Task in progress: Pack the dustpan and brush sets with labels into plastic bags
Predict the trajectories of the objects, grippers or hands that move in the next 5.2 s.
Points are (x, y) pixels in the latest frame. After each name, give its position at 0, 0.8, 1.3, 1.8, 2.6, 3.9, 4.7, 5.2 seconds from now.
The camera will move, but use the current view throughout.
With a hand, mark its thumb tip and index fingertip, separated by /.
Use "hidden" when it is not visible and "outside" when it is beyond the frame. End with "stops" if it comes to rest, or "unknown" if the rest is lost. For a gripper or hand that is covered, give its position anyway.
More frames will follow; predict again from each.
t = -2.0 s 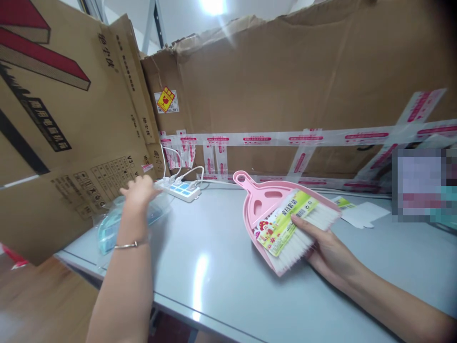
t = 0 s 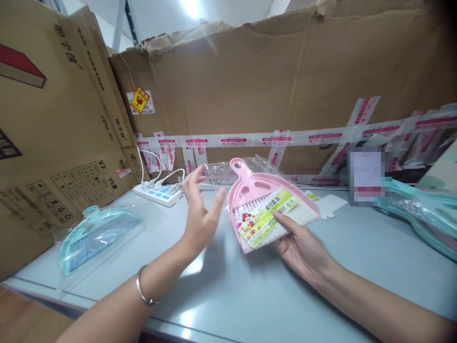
pink dustpan: (266, 200) (259, 202) (255, 199) (258, 182) (248, 194) (255, 198) (249, 200) (255, 206)
pink brush with white bristles: (264, 200) (259, 202) (255, 195) (256, 179) (246, 192) (255, 193) (248, 199) (253, 203)
green and white label card: (267, 216) (257, 207) (252, 198) (262, 197) (262, 209) (270, 210) (262, 211) (272, 214)
clear plastic bag: (250, 191) (257, 205) (256, 201) (259, 192) (254, 202) (258, 206) (252, 209) (257, 215)
left hand: (219, 189)/(211, 173) (255, 220)/(255, 211) (241, 208)/(241, 208) (245, 214)/(229, 186) (243, 213)/(237, 204) (244, 209)/(240, 199) (239, 205)/(228, 201) (257, 234)/(241, 212)
right hand: (271, 213)/(270, 200) (267, 212)/(265, 206) (277, 208)/(273, 197) (280, 206)/(280, 203) (277, 209)/(270, 202) (278, 212)/(278, 209) (273, 217)/(272, 213) (276, 215)/(275, 213)

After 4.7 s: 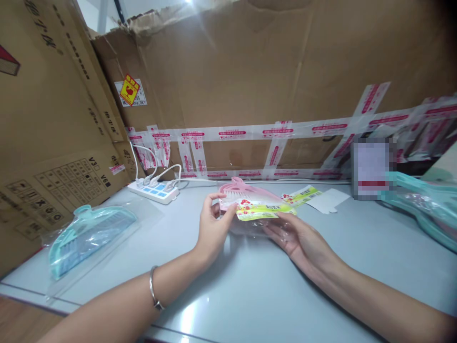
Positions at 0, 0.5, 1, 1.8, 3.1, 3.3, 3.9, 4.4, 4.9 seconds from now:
pink dustpan: (248, 197) (255, 203) (249, 204) (250, 220) (249, 227) stops
pink brush with white bristles: (247, 195) (253, 199) (248, 202) (249, 217) (248, 223) stops
green and white label card: (263, 209) (273, 211) (264, 225) (263, 241) (239, 225) stops
clear plastic bag: (253, 210) (259, 215) (251, 217) (247, 240) (250, 245) (249, 247) (254, 232) (254, 225) (255, 246)
left hand: (238, 203)/(227, 198) (257, 233)/(240, 210) (231, 215)/(230, 223) (229, 238)/(225, 242) (203, 255)/(234, 256) (209, 270)/(221, 279) (221, 245)/(219, 249) (219, 240)/(222, 231) (225, 208)/(219, 212)
right hand: (274, 214)/(273, 210) (277, 212)/(276, 211) (282, 201)/(308, 185) (273, 249)/(266, 255) (322, 257)/(290, 262) (304, 266)/(291, 271) (291, 241)/(290, 238) (290, 239)/(281, 239) (300, 284)/(295, 290)

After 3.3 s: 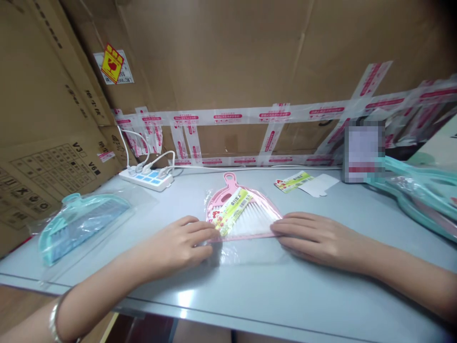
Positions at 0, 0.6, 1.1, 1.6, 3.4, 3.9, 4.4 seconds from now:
pink dustpan: (241, 212) (241, 212) (241, 212) (243, 210) (341, 133) (240, 201) (235, 210)
pink brush with white bristles: (241, 208) (241, 208) (241, 208) (243, 207) (338, 124) (246, 197) (245, 205)
green and white label card: (231, 211) (231, 211) (231, 211) (232, 211) (356, 148) (356, 188) (356, 188)
clear plastic bag: (243, 227) (246, 217) (245, 213) (243, 226) (85, 203) stops
left hand: (204, 251)/(215, 258) (216, 228)/(214, 232) (214, 223)/(217, 215) (220, 193)/(214, 197) (89, 148)/(41, 132) (211, 180)/(221, 161) (227, 195)/(229, 177)
right hand: (294, 243)/(282, 248) (283, 222)/(281, 219) (281, 221)/(273, 220) (289, 259)/(285, 265) (348, 161)/(355, 164) (268, 200)/(264, 189) (235, 194)/(234, 193)

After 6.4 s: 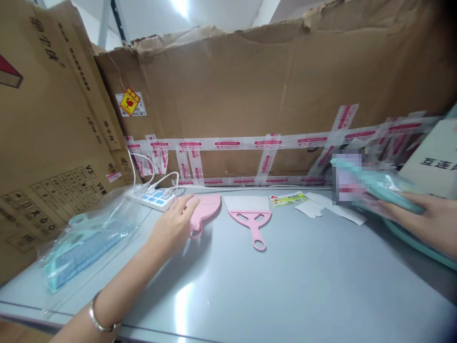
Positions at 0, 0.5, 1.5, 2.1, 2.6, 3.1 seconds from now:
teal dustpan: hidden hidden (278, 192) (262, 216) (271, 214) (250, 226)
teal brush with blue bristles: hidden hidden (275, 187) (261, 209) (269, 211) (251, 220)
clear plastic bag: hidden hidden (286, 180) (258, 172) (128, 174) (122, 191)
green and white label card: hidden hidden (311, 219) (344, 212) stops
left hand: (184, 218)/(197, 204) (211, 214)/(218, 205) (262, 180)/(258, 182) (235, 203)/(238, 206) (99, 178)/(109, 181) (217, 203)/(214, 178)

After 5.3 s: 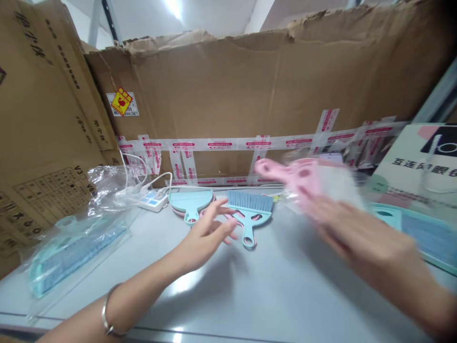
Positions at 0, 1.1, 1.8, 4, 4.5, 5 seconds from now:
pink dustpan: hidden (250, 214) (229, 232) (196, 198) (190, 196) (190, 196)
pink brush with white bristles: hidden (253, 210) (236, 228) (256, 198) stops
clear plastic bag: hidden (121, 159) (88, 216) stops
teal dustpan: (418, 233) (418, 233) (418, 233) hidden hidden (253, 252)
teal brush with blue bristles: (411, 225) (411, 225) (411, 225) hidden hidden (257, 242)
left hand: (233, 220)/(234, 204) (114, 177)/(112, 171) (217, 231)/(217, 209) (184, 205)/(196, 201) (185, 205)/(196, 203) (214, 237)/(212, 211)

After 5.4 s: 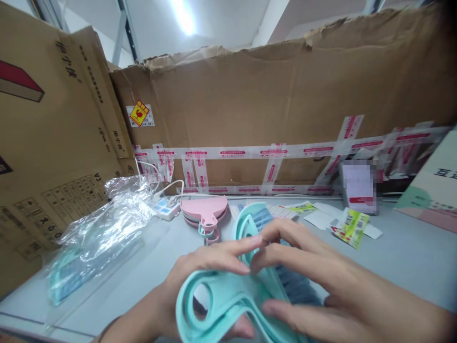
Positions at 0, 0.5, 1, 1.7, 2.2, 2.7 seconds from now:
teal dustpan: (246, 281) (242, 274) (237, 265) (212, 203) (209, 203) (203, 203)
teal brush with blue bristles: (268, 272) (264, 260) (261, 249) (257, 210) stops

